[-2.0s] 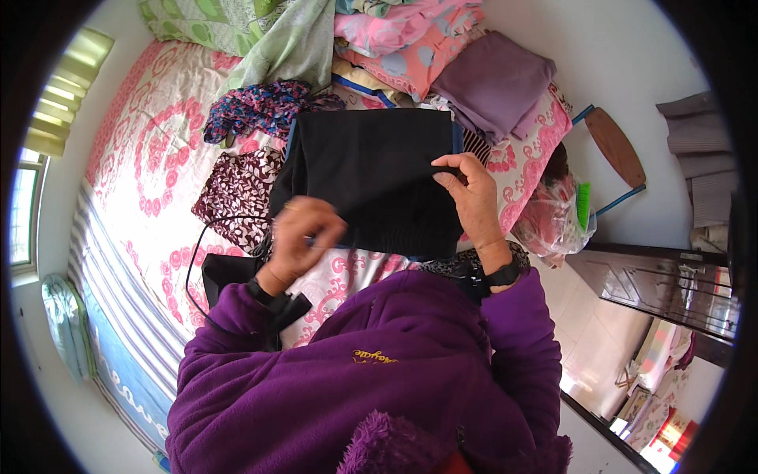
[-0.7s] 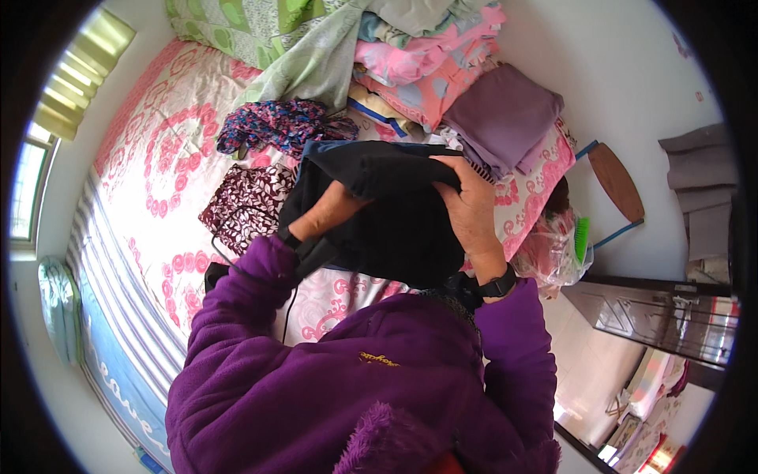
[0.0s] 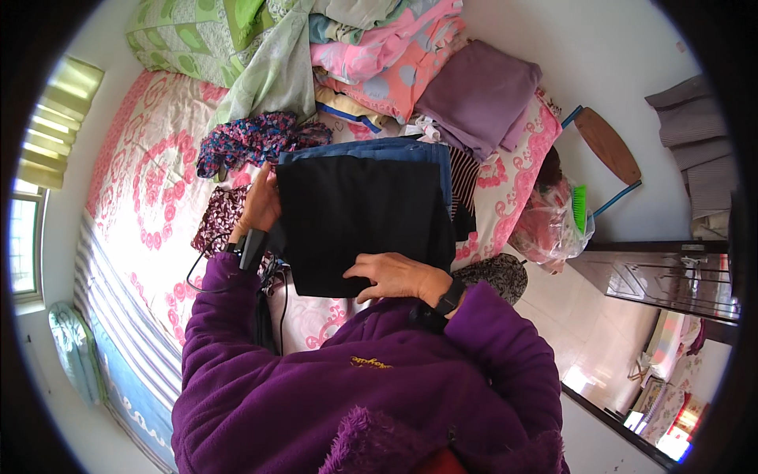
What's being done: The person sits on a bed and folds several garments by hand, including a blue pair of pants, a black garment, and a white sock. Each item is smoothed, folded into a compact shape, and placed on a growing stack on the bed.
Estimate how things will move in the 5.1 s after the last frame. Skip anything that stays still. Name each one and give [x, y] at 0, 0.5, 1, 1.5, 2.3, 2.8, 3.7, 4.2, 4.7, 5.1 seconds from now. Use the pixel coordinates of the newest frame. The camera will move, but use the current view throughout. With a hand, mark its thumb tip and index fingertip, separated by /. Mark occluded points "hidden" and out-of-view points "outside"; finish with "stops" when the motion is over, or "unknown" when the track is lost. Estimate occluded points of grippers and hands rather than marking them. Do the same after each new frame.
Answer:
black garment: [359, 220] [364, 216] [371, 213] [389, 218] [396, 211] [420, 208] [471, 193] stops
folded mauve garment: [480, 95] [480, 95] [480, 95] [480, 95] [480, 95] [480, 95] [480, 95] [485, 89] [425, 61] [424, 66]
left hand: [276, 167]/[296, 169] [296, 169]/[294, 163] [301, 162]/[293, 142] [422, 149]/[415, 144] [356, 171]/[349, 151] [365, 165]/[374, 140] [470, 119]/[469, 100] [480, 115]/[480, 91] [403, 49]/[402, 48] [401, 53]/[399, 61]
right hand: [359, 287]/[349, 272] [433, 189]/[432, 171] [425, 187]/[441, 166] [427, 196]/[440, 182] [411, 198]/[429, 192] [413, 194]/[438, 164] [484, 263]/[488, 253] [489, 266]/[492, 259] stops

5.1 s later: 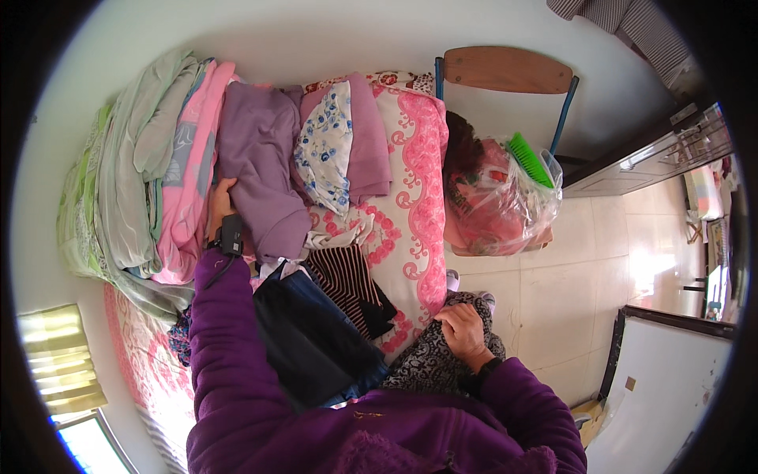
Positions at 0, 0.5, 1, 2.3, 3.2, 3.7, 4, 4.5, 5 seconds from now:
folded mauve garment: [261, 166] [266, 164] [309, 128] [338, 144] [319, 160] stops
left hand: [232, 176]/[241, 178] [250, 166]/[251, 161] [338, 131]/[321, 102] [296, 167]/[294, 176] [284, 188]/[283, 189] [267, 183]/[260, 182] [270, 183]/[266, 182] [281, 219]/[284, 221] [285, 229]/[280, 217]

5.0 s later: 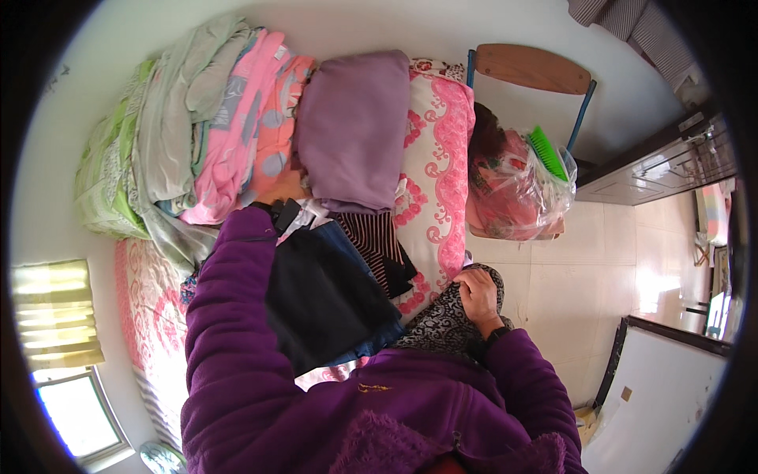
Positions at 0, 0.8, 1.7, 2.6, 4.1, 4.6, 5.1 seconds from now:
pair of white socks: hidden [339, 304] [388, 333] [393, 320] [336, 330] stops
white sock with logo: hidden hidden hidden hidden [422, 189] [468, 269] [465, 340]
white sock with logo: hidden hidden hidden hidden [280, 181] [320, 201] [414, 316]
left hand: [316, 189]/[312, 179] [324, 295]/[346, 254] [341, 318]/[351, 278] [337, 308]/[354, 282] [282, 197]/[268, 166] [308, 203]/[319, 192] [405, 295]/[415, 281]
right hand: [463, 283]/[460, 280] [370, 308]/[378, 263] [442, 320]/[444, 306] [459, 288]/[450, 281] [419, 194]/[415, 180] [485, 263]/[482, 245] [489, 357]/[482, 337]

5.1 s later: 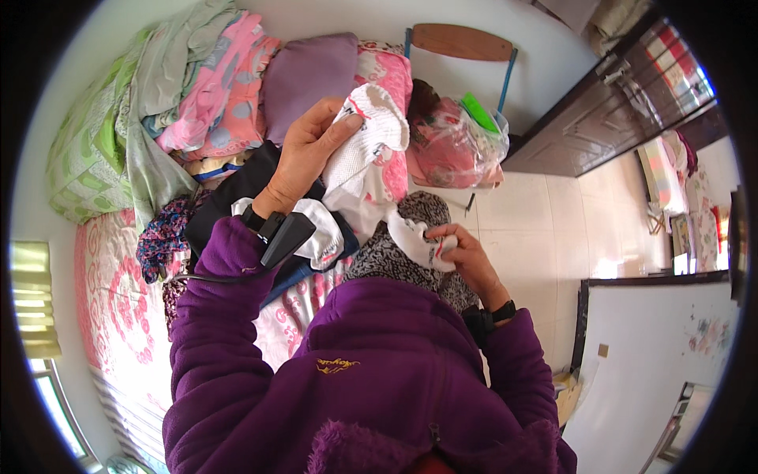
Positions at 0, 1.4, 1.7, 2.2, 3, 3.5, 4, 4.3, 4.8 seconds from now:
white sock with logo: [418, 242] [436, 235] [442, 230] [425, 230] [418, 243] [406, 240] [429, 239] [433, 241] [442, 244]
white sock with logo: [361, 148] [382, 215] [375, 197] [365, 209] [366, 217] [371, 219] [360, 213] [356, 197] [418, 191]
left hand: [353, 120]/[360, 115] [396, 229]/[386, 193] [383, 210]/[377, 181] [360, 220]/[362, 200] [364, 230]/[369, 220] [371, 249]/[373, 220] [356, 230]/[362, 207] [356, 181]/[365, 182] [408, 238]/[414, 189]
right hand: [446, 257]/[435, 237] [449, 238]/[449, 233] [457, 228]/[458, 225] [427, 240]/[432, 224] [421, 254]/[420, 250] [401, 225]/[405, 222] [384, 246]/[382, 240] [380, 260]/[375, 248] [407, 208]/[408, 200]

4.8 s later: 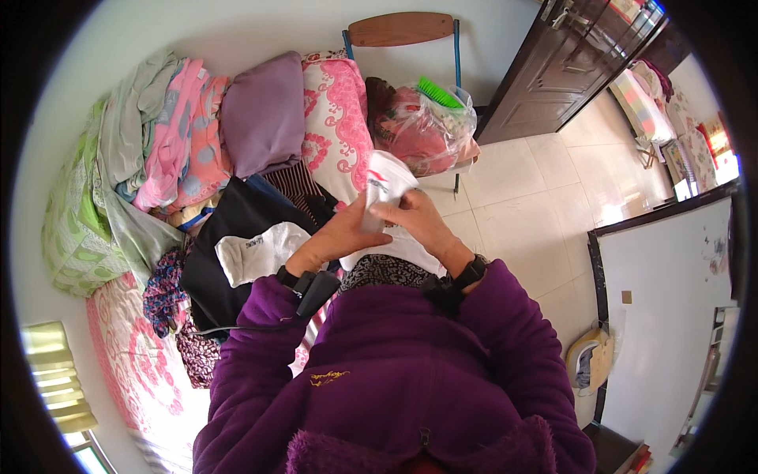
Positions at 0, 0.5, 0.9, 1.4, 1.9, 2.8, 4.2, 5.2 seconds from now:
white sock with logo: [400, 249] [400, 249] [400, 249] [400, 249] [400, 249] [400, 249] [396, 214] [397, 219]
white sock with logo: [385, 187] [407, 195] [401, 243] [414, 249] [408, 246] [404, 252] [403, 244] [399, 245]
left hand: [386, 236]/[381, 186] [364, 225]/[364, 218] [346, 238]/[349, 225] [388, 258]/[390, 248] [384, 263]/[386, 259] [365, 237]/[356, 237] [354, 242]/[357, 234] [361, 236]/[356, 241]
right hand: [378, 207]/[379, 198] [442, 198]/[434, 187] [444, 262]/[441, 258] [445, 275]/[438, 265] [432, 237]/[432, 242] [431, 254]/[434, 250] [433, 220]/[433, 221] [424, 226]/[432, 226]

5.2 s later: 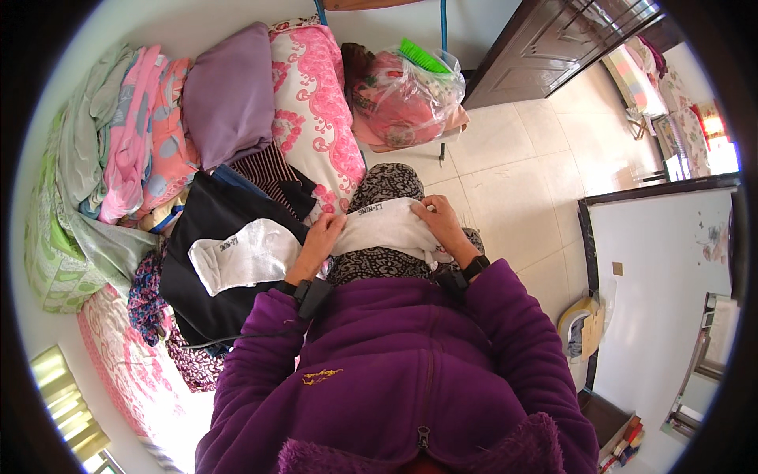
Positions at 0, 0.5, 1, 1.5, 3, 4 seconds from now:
white sock with logo: [386, 214] [383, 199] [395, 201] [401, 202] [410, 206] [406, 208]
white sock with logo: [386, 228] [383, 220] [391, 214] [398, 214] [406, 218] [404, 221]
left hand: [344, 220]/[339, 225] [331, 210]/[320, 214] [372, 202]/[376, 190] [395, 221]/[398, 202] [400, 232]/[408, 218] [386, 220]/[404, 199]
right hand: [413, 206]/[421, 205] [418, 198]/[422, 196] [416, 182]/[408, 183] [423, 233]/[420, 224] [430, 229]/[433, 204] [428, 240]/[426, 225]

